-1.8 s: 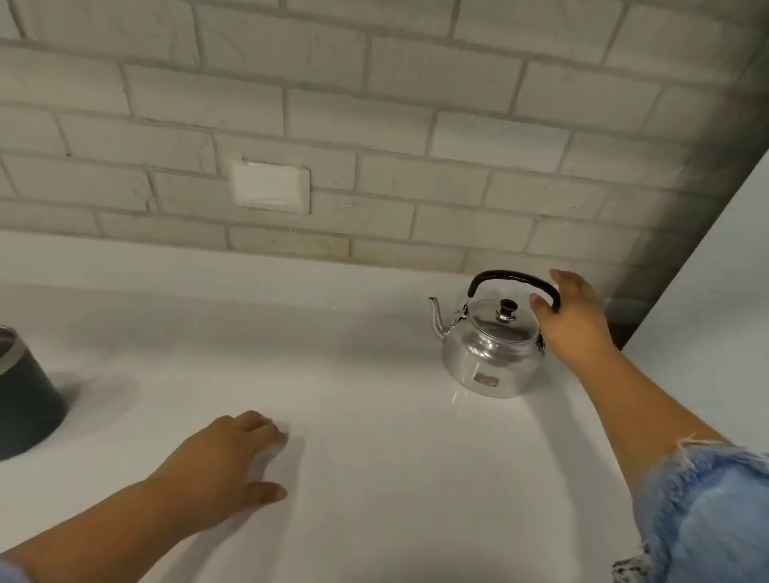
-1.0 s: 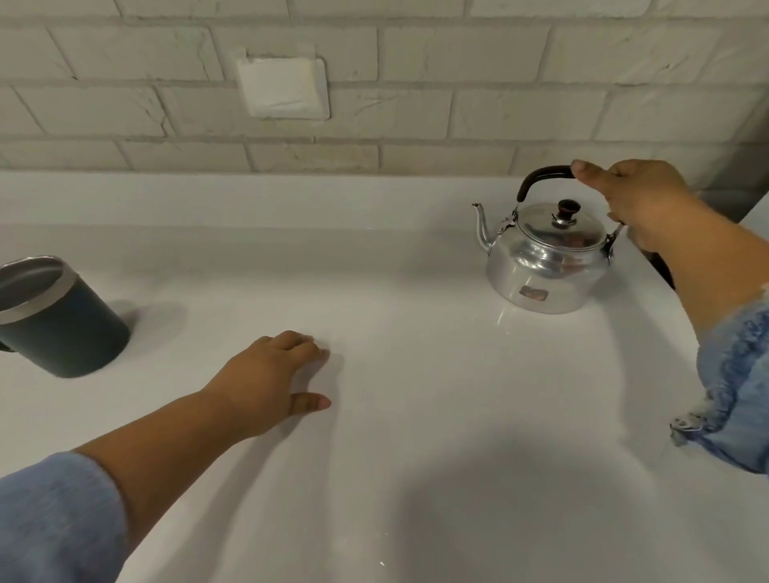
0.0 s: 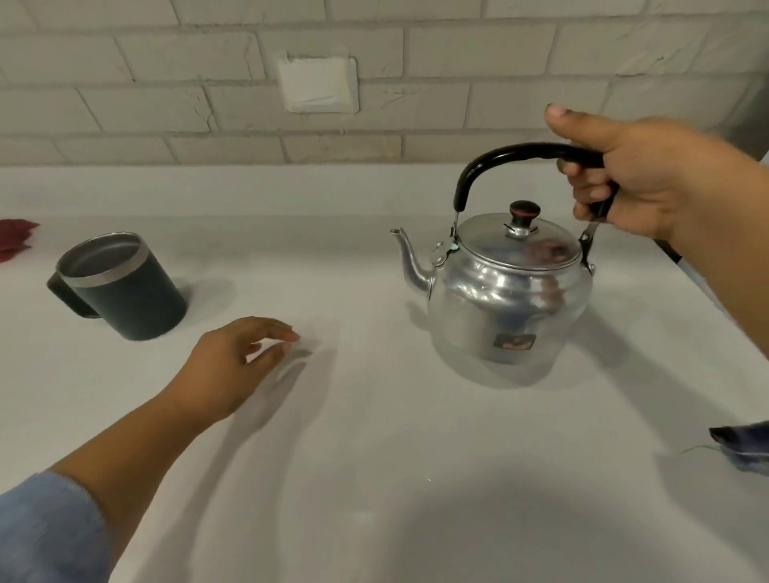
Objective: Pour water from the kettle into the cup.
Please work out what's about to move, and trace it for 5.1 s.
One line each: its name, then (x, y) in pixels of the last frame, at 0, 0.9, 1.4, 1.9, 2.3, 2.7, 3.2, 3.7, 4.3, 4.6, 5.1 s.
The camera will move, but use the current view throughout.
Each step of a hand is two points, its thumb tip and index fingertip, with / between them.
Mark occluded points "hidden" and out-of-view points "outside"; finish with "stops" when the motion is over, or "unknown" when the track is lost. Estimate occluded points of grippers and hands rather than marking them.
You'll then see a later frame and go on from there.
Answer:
silver kettle with black handle: (509, 286) (148, 288) (105, 283) (79, 275) (95, 274) (79, 271) (80, 271) (77, 267) (69, 266) (64, 264) (61, 260)
left hand: (289, 345)/(302, 340) (29, 285)/(41, 259) (50, 279)/(65, 265) (47, 279)/(65, 263) (46, 278)/(64, 262) (47, 278)/(64, 263) (49, 278)/(64, 262) stops
right hand: (544, 97)/(565, 144) (108, 124)/(129, 156) (15, 128)/(85, 169) outside/(56, 156) outside/(61, 154) outside/(43, 146) outside/(38, 149) outside/(41, 141) outside/(29, 142) outside/(26, 143) outside/(18, 138)

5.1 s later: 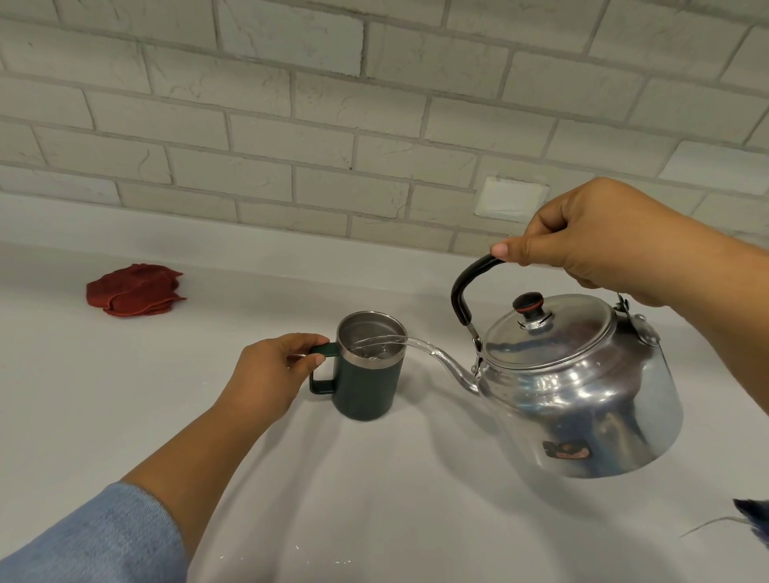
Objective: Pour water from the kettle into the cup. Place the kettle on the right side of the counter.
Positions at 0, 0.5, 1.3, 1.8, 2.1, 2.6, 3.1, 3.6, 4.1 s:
silver kettle with black handle: (572, 379) (573, 375) (558, 383) (521, 387) (548, 396) outside (762, 372) (724, 351) (721, 355)
left hand: (319, 354)/(323, 336) (320, 353)/(322, 336) (320, 353)/(322, 337) (318, 352)/(324, 339) (317, 353)/(322, 336) (485, 378)/(502, 368) (547, 447)/(519, 411) (530, 458)/(512, 414) (518, 470)/(497, 433)
right hand: (484, 246)/(524, 266) (480, 246)/(522, 265) (481, 248)/(519, 268) (515, 253)/(531, 279) (593, 267)/(590, 294) outside outside (759, 274)/(749, 286) outside

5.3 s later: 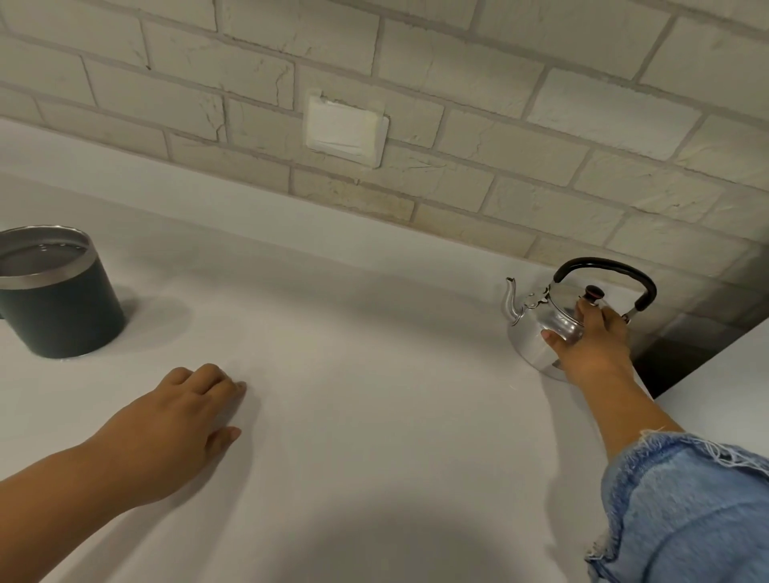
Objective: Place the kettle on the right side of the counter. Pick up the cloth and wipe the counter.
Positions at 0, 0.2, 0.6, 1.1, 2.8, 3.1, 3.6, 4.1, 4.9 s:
red cloth: outside outside outside outside outside outside (256, 437) (509, 568) outside
left hand: (248, 424)/(255, 374) (247, 423)/(256, 372) (245, 419)/(252, 372) (83, 332)/(104, 322) outside outside (3, 472)/(98, 366) (361, 578)/(373, 531) (405, 510)/(426, 513)
right hand: (546, 332)/(582, 303) (549, 332)/(582, 302) (514, 345)/(546, 300) (329, 358)/(319, 359) outside outside outside/(101, 339) outside/(541, 552) outside

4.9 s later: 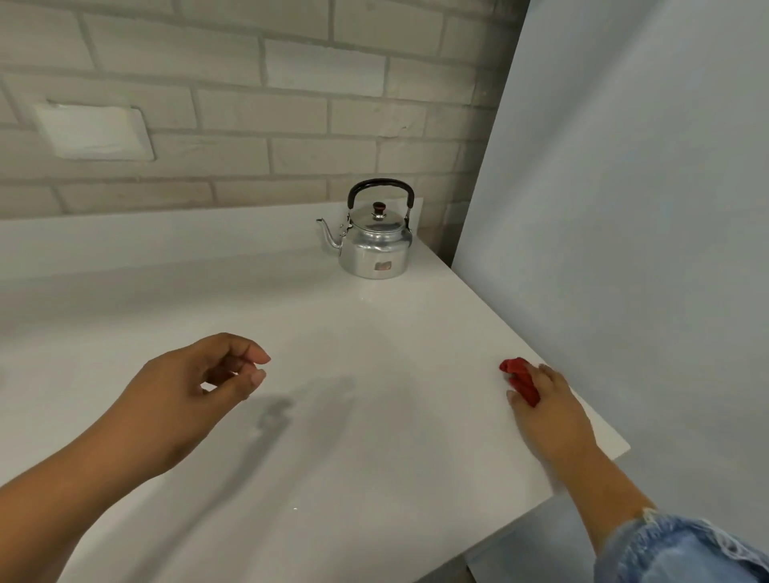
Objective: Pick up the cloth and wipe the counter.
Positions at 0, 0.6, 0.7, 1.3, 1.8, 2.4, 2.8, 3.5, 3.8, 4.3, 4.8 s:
red cloth: (520, 379) (507, 351) (491, 346) (437, 336) (359, 341) (325, 291) (262, 340) (198, 409) (321, 365) (153, 467) (263, 328)
left hand: (261, 375)/(271, 365) (211, 403)/(226, 384) (203, 412)/(218, 392) (162, 422)/(173, 403) (158, 424)/(164, 417) (41, 485)/(54, 448) (93, 450)/(65, 409) (88, 446)/(62, 404) (85, 447)/(62, 405) (79, 450)/(60, 405) (72, 455)/(58, 408)
right hand: (511, 392)/(518, 368) (502, 357)/(515, 339) (487, 356)/(502, 340) (444, 340)/(448, 321) (375, 340)/(360, 320) (340, 308)/(334, 291) (294, 343)/(265, 327) (236, 402)/(199, 383) (356, 373)/(343, 346) (203, 449)/(165, 422) (290, 342)/(285, 320)

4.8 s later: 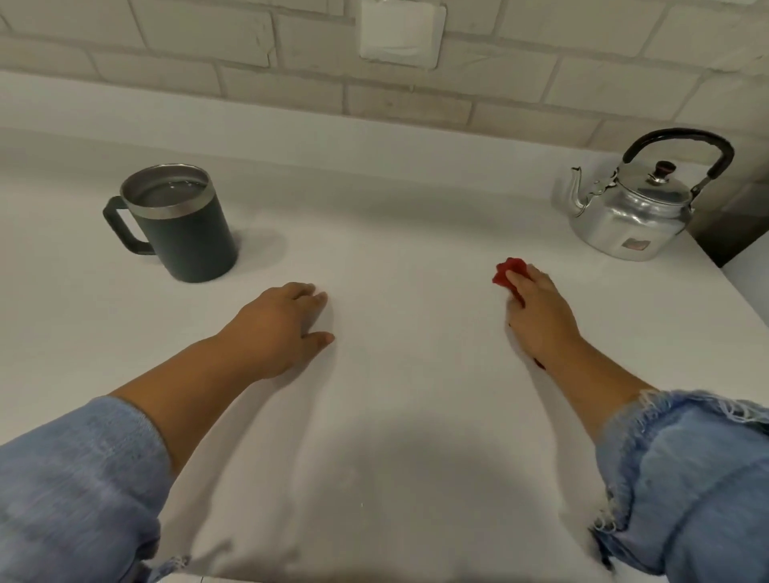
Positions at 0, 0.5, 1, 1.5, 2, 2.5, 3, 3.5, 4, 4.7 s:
red cloth: (512, 276) (376, 324) (553, 252) (434, 227) (401, 203) (300, 290) (434, 256) (391, 313) (509, 303) (574, 390)
left hand: (333, 329)/(324, 285) (284, 314)/(278, 277) (285, 314)/(281, 276) (289, 316)/(282, 275) (290, 316)/(284, 271) (291, 318)/(274, 271) (284, 317)/(273, 273) stops
right hand: (513, 297)/(510, 271) (396, 324)/(367, 299) (552, 264)/(551, 244) (447, 222)/(422, 205) (408, 215)/(393, 199) (334, 296)/(301, 290) (451, 277)/(431, 255) (405, 314)/(381, 284) (522, 334)/(502, 306) (579, 420)/(558, 378)

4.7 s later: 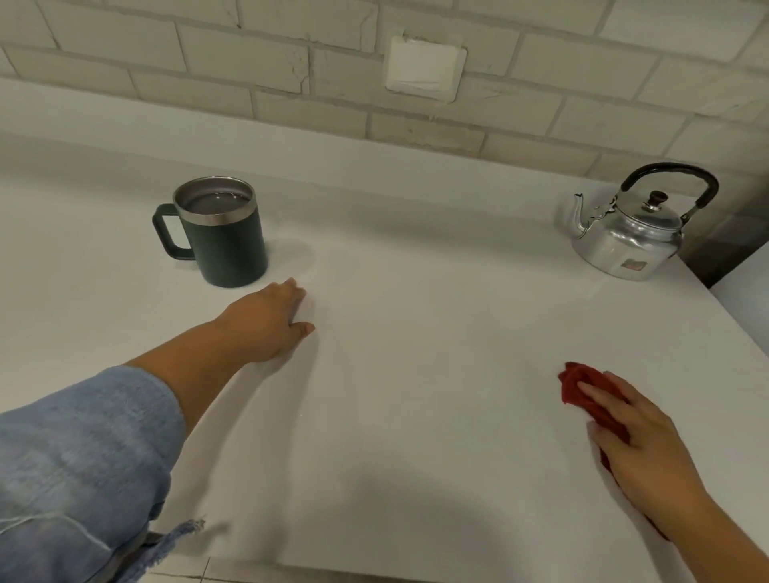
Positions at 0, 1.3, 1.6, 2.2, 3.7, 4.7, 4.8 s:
red cloth: (589, 394) (317, 321) (250, 331) (382, 343) (272, 372) (126, 329) (83, 355)
left hand: (314, 321)/(301, 281) (90, 369)/(103, 318) (88, 370)/(101, 316) (92, 370)/(103, 318) (90, 370)/(102, 319) (0, 391)/(15, 329) outside/(13, 329)
right hand: (595, 422)/(573, 383) (320, 351)/(304, 318) (254, 309)/(228, 295) (370, 264)/(372, 267) (256, 386)/(280, 346) (111, 344)/(128, 303) (78, 374)/(83, 332)

